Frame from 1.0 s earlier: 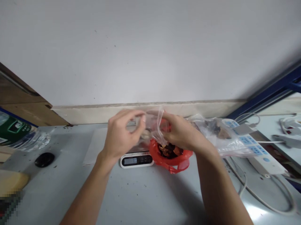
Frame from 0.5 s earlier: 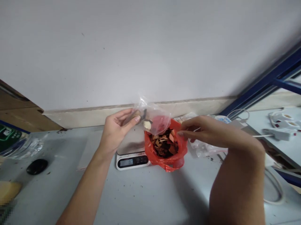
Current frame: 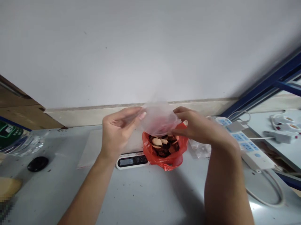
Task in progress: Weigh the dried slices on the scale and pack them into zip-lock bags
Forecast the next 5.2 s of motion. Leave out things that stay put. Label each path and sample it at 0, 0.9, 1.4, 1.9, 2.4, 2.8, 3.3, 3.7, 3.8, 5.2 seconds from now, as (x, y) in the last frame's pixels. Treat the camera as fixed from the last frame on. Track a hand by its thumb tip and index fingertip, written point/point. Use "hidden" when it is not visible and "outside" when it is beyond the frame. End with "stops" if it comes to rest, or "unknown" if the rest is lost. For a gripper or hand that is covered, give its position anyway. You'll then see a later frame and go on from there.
clear zip-lock bag: (159, 119) (83, 150) (100, 145) (98, 149) stops
clear zip-lock bag: (219, 135) (219, 135) (219, 135) (217, 135) (214, 134) (207, 128) (149, 126) (132, 133) (132, 135) (143, 131)
left hand: (146, 115)/(144, 109) (80, 138)/(82, 139) (107, 139)/(108, 132) (120, 132)/(121, 124) (174, 139)/(176, 141) (172, 125)/(169, 112) (137, 111)/(129, 111) (121, 115)/(119, 109) (134, 126)/(131, 126) (140, 120)/(143, 122)
right hand: (168, 130)/(166, 126) (95, 165)/(96, 166) (98, 169)/(98, 168) (166, 133)/(158, 130) (216, 129)/(220, 124) (214, 116)/(215, 113) (158, 125)/(168, 129) (137, 137)/(150, 137) (134, 135)/(148, 137) (149, 134)/(140, 126)

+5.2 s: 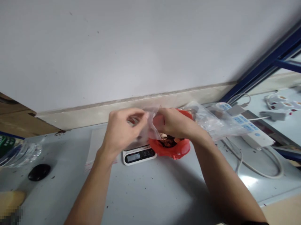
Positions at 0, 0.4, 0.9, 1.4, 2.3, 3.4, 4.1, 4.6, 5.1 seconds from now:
clear zip-lock bag: (150, 125) (161, 112) (175, 116) (174, 107) (101, 146) (113, 150) stops
clear zip-lock bag: (214, 122) (214, 122) (214, 122) (214, 122) (214, 122) hidden (213, 111) (156, 114) (147, 122)
left hand: (145, 114)/(148, 116) (141, 106)/(133, 94) (163, 106)/(169, 104) (155, 99)/(161, 98) (91, 141)/(100, 135) (169, 126)/(171, 126) (174, 115)/(171, 102) (141, 97)/(135, 101) (144, 114)/(140, 114)
right hand: (154, 127)/(143, 120) (179, 130)/(170, 129) (188, 126)/(185, 116) (174, 124)/(174, 123) (106, 162)/(107, 164) unknown

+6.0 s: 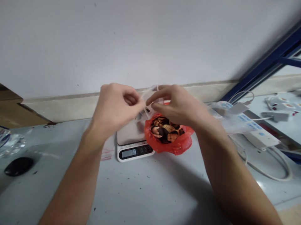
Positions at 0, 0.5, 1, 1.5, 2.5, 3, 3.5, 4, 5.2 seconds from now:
clear zip-lock bag: (148, 106) (173, 101) (186, 106) (111, 102) (87, 145) (91, 151) stops
clear zip-lock bag: hidden hidden hidden hidden (212, 129) (211, 122) (210, 118) (202, 91) (141, 127)
left hand: (140, 103)/(141, 109) (139, 88)/(134, 80) (174, 95)/(173, 93) (104, 104)/(103, 107) (103, 135)/(109, 122) (114, 120)/(114, 103) (176, 118)/(178, 120) (173, 100)/(165, 84) (155, 122)/(147, 125)
right hand: (155, 106)/(147, 108) (176, 115)/(164, 101) (187, 123)/(182, 111) (145, 98)/(146, 101) (100, 169)/(96, 163) (173, 112)/(160, 106) (203, 113)/(202, 103) (223, 72)/(231, 44) (151, 119)/(157, 119)

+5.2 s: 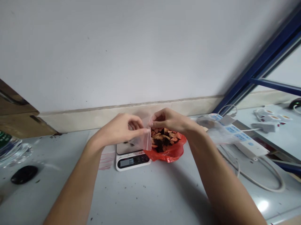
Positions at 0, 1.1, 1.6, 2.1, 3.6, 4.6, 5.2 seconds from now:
clear zip-lock bag: (139, 136) (139, 136) (151, 116) (177, 118) (93, 150) (96, 153) (105, 159)
left hand: (150, 131)/(144, 134) (145, 118)/(146, 123) (138, 105)/(131, 95) (170, 112)/(175, 110) (93, 132)/(92, 131) (107, 136)/(111, 127) (148, 123)/(154, 120)
right hand: (146, 129)/(152, 129) (147, 128)/(147, 128) (165, 133)/(172, 127) (171, 130)/(176, 123) (90, 171)/(96, 166) (106, 176)/(103, 178) (187, 115)/(187, 114)

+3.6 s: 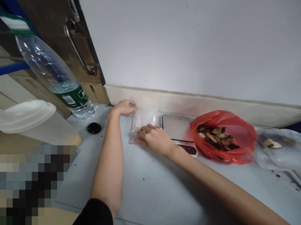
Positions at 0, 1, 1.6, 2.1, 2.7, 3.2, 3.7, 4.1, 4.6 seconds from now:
clear zip-lock bag: (144, 123) (152, 126) (171, 133) stops
clear zip-lock bag: (280, 149) (280, 149) (280, 149) (284, 147) (269, 123) (224, 101) (210, 114) stops
left hand: (140, 108)/(137, 108) (151, 116)/(153, 108) (223, 113)/(224, 111) (232, 139)/(222, 146) (262, 99)/(233, 102) (202, 90)/(189, 81) (219, 119)/(210, 119) (203, 118)/(208, 122) (206, 121)/(209, 125)
right hand: (138, 140)/(139, 138) (157, 148)/(153, 149) (267, 118)/(262, 116) (272, 137)/(271, 130) (255, 120)/(242, 99) (240, 110)/(238, 118) (216, 117)/(216, 120) (213, 118)/(214, 120) (216, 120)/(213, 123)

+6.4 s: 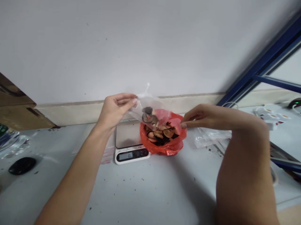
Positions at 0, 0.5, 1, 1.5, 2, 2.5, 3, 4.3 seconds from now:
clear zip-lock bag: (150, 110) (159, 105) (127, 114) (77, 123) (94, 145) (99, 147) stops
clear zip-lock bag: (208, 126) (208, 126) (208, 126) (208, 126) (208, 126) (209, 126) (211, 126) (146, 108)
left hand: (141, 101)/(137, 99) (146, 93)/(148, 96) (114, 90)/(111, 95) (58, 103)/(60, 108) (107, 137)/(111, 126) (118, 128)/(119, 114) (168, 131)/(169, 132) (129, 98)/(127, 86)
right hand: (178, 129)/(190, 134) (164, 120)/(163, 118) (143, 119)/(152, 117) (93, 133)/(85, 134) (96, 162)/(93, 158) (144, 136)/(135, 133) (200, 117)/(202, 112) (158, 109)/(170, 116)

